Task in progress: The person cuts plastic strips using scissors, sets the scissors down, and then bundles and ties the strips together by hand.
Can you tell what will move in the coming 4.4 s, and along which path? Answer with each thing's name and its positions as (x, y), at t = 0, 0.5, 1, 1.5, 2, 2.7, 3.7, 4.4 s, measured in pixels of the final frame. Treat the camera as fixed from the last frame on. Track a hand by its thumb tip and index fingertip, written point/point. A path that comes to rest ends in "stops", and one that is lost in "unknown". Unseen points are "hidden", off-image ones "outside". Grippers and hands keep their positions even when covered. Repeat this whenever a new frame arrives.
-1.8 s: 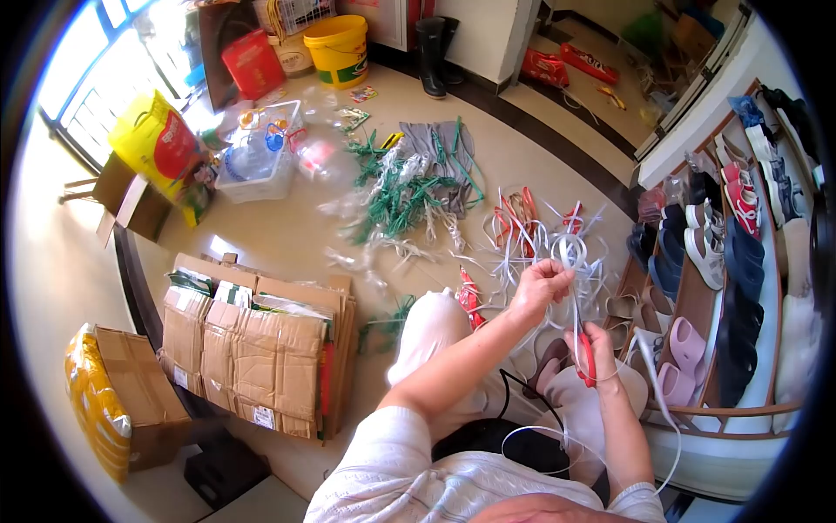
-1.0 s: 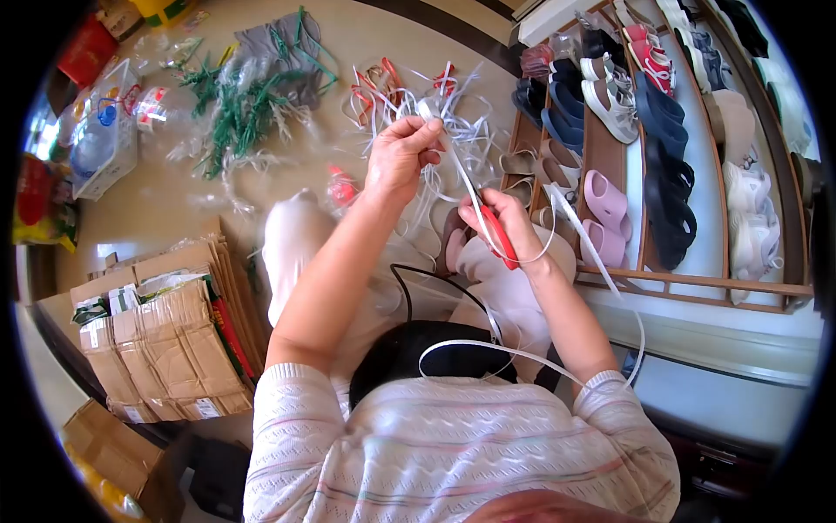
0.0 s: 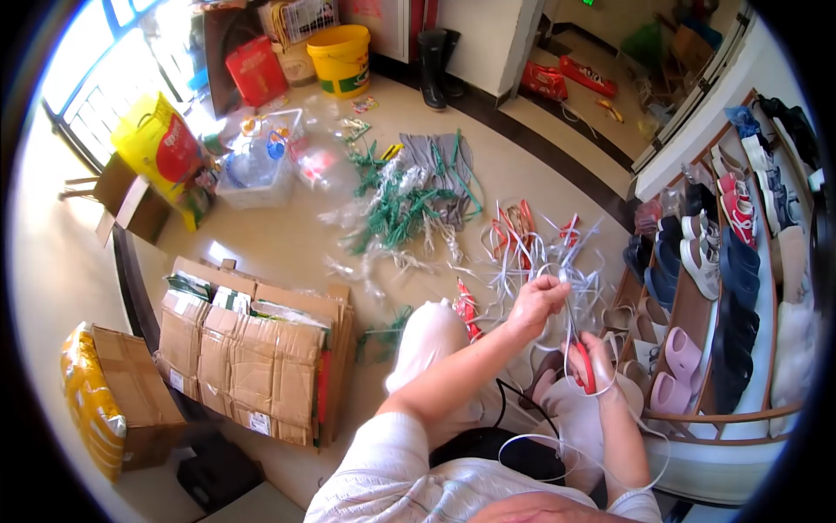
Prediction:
red-handled scissors: (581, 353) (583, 354) (583, 350) (583, 357) (582, 354) (604, 364) (584, 327) (581, 328)
white plastic strip: (563, 277) (571, 288) (568, 275) (566, 278) (566, 277) (551, 259) (558, 248) (553, 241)
left hand: (567, 286)/(562, 289) (565, 282)/(567, 284) (568, 281)/(567, 283) (564, 278)/(567, 278) (570, 284)/(566, 285) (552, 264)/(552, 264) (562, 281)/(560, 248) (560, 278)/(549, 238)
right hand: (563, 345)/(565, 348) (564, 349)/(566, 348) (568, 347)/(568, 349) (568, 354)/(566, 357) (568, 349)/(570, 354) (589, 360)/(588, 360) (566, 327)/(566, 328) (565, 327)/(569, 324)

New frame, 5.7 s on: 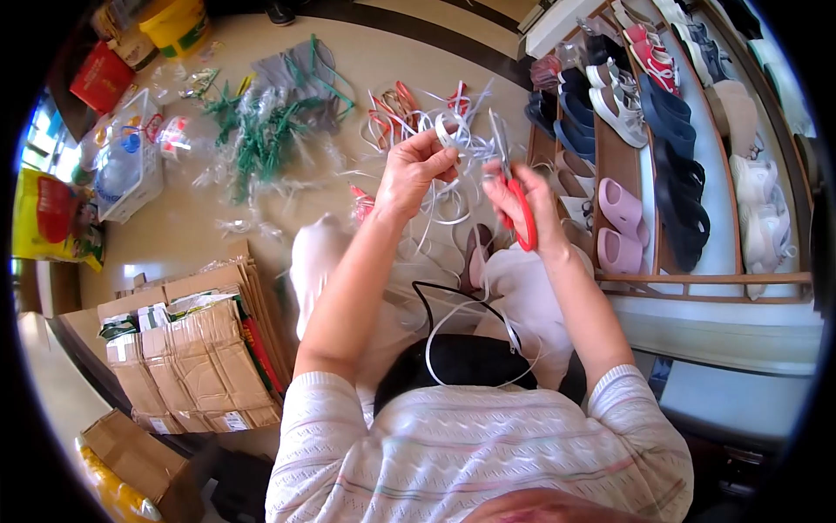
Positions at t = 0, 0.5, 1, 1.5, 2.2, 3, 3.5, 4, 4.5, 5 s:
red-handled scissors: (513, 187) (505, 161) (570, 181) (605, 188) (607, 254) (489, 204) (504, 234) (492, 242) (503, 250) (484, 249)
white plastic strip: (445, 132) (475, 145) (465, 175) (429, 201) (514, 255) (444, 186) (413, 153) (411, 154) (420, 156) (432, 173)
left hand: (454, 151)/(457, 132) (483, 185)/(470, 135) (409, 193)/(403, 173) (331, 205)/(327, 199) (368, 197)/(368, 183) (444, 206)/(463, 187) (415, 154)/(423, 154) (420, 160)/(420, 162) (428, 165)/(431, 164) (430, 175)/(435, 165)
right hand: (486, 188)/(486, 172) (482, 162)/(482, 142) (553, 183)/(547, 158) (586, 186)/(581, 165) (583, 257)/(590, 234) (462, 208)/(463, 187) (477, 236)/(475, 216) (471, 254)/(467, 237) (478, 259)/(472, 245) (464, 260)/(460, 248)

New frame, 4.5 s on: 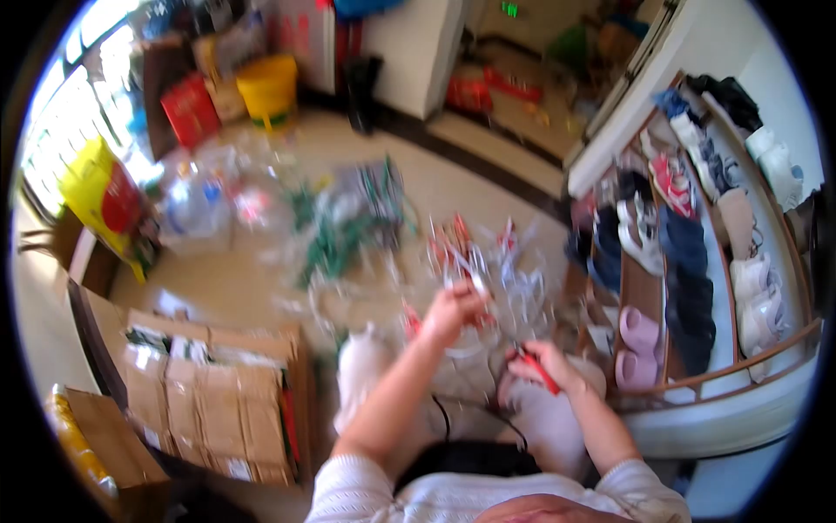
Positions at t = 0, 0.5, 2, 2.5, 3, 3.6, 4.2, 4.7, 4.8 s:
red-handled scissors: (533, 363) (519, 361) (526, 377) (545, 452) (555, 496) (553, 500) (558, 513) (559, 503) (558, 503)
white plastic strip: (479, 286) (488, 300) (487, 308) (508, 388) (525, 447) (529, 456) (530, 474) (532, 461) (530, 461)
left hand: (485, 294)/(487, 293) (486, 302)/(490, 295) (493, 314)/(489, 319) (514, 395)/(509, 401) (531, 452)/(528, 450) (533, 462)/(531, 459) (534, 479)/(534, 474) (532, 468)/(527, 465) (534, 467)/(526, 466)
right hand: (513, 370)/(509, 359) (503, 368)/(500, 359) (512, 373)/(509, 379) (528, 460)/(524, 454) (537, 506)/(534, 499) (537, 514)/(536, 488) outside/(540, 499) (540, 512)/(540, 501) (538, 512)/(538, 499)

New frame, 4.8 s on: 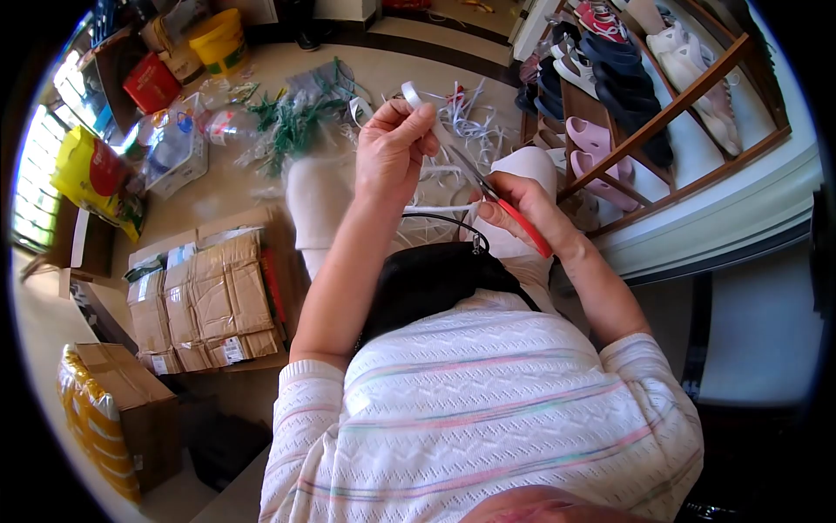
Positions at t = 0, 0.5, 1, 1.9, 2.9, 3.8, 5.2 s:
red-handled scissors: (499, 201) (491, 197) (491, 201) (503, 211) (501, 203) (501, 214) (506, 219)
white plastic strip: (414, 98) (410, 104) (419, 106) (424, 107) (430, 104) (406, 115) (418, 125)
left hand: (423, 108)/(416, 110) (426, 117)/(418, 120) (427, 120)/(419, 121) (429, 114)/(420, 126) (431, 119)/(424, 124) (421, 116)/(416, 123) (433, 127)/(435, 132)
right hand: (477, 210)/(476, 204) (469, 205)/(470, 205) (469, 206)/(468, 202) (477, 216)/(478, 210) (477, 211)/(478, 206) (480, 226)/(478, 218) (494, 228)/(485, 219)

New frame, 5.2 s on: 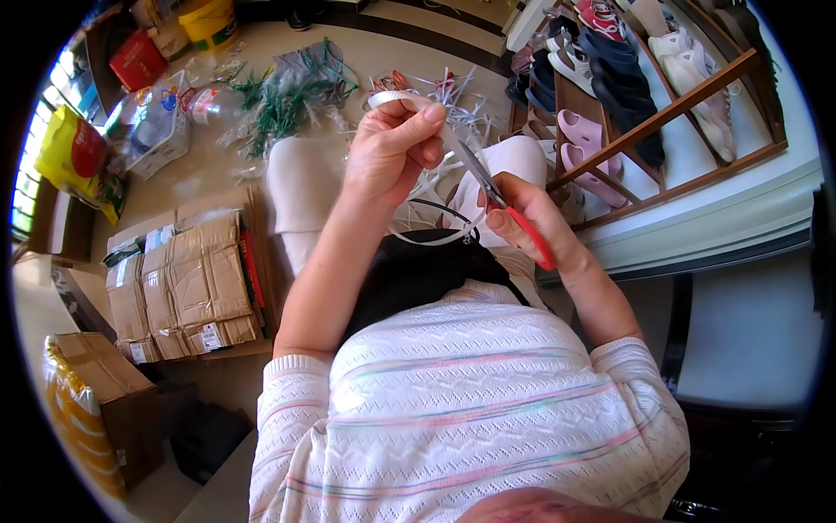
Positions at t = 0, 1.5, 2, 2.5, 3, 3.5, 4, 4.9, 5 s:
red-handled scissors: (504, 208) (510, 212) (508, 210) (506, 218) (553, 167) (538, 140) (559, 134) (558, 123) (561, 124)
white plastic strip: (418, 103) (430, 123) (422, 119) (428, 121) (446, 133) (484, 142) (479, 134) (515, 130) (520, 129)
left hand: (434, 106)/(435, 111) (464, 135)/(458, 129) (456, 130)/(448, 129) (461, 128)/(452, 139) (469, 131)/(460, 142) (469, 210)/(478, 179) (383, 162)/(395, 155) (505, 136)/(500, 114) (498, 137)/(502, 124)
right hand: (493, 216)/(481, 206) (499, 219)/(489, 218) (493, 220)/(486, 205) (483, 229)/(485, 225) (524, 174)/(524, 146) (514, 142)/(515, 125) (538, 141)/(539, 123) (535, 127)/(536, 105) (538, 130)/(539, 107)

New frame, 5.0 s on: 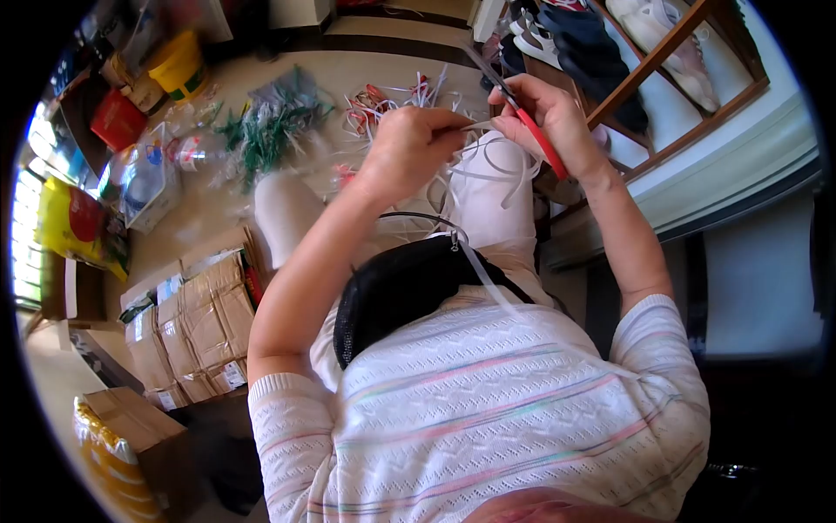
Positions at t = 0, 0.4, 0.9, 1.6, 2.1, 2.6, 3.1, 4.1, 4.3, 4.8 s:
red-handled scissors: (519, 112) (498, 128) (513, 138) (493, 152) (489, 161) (499, 175) (509, 217) (490, 222) stops
white plastic strip: (479, 127) (459, 174) (440, 165) (456, 193) (430, 168) (406, 161) (388, 144) (391, 158) (393, 162) (397, 162)
left hand: (458, 139)/(462, 125) (434, 216)/(453, 206) (363, 171)/(395, 153) (427, 204)/(447, 178) (415, 155)/(424, 167) (403, 157)/(403, 165) (377, 144)/(376, 147) (407, 162)/(408, 165) (411, 169)/(416, 172) (390, 144)/(397, 160)
right hand: (496, 124)/(493, 100) (481, 150)/(467, 128) (490, 152)/(487, 134) (467, 166)/(467, 144) (461, 169)/(465, 150) (470, 188)/(471, 163) (491, 240)/(487, 230) (474, 242)/(475, 238) (474, 240)/(472, 238) (473, 239)/(467, 246)

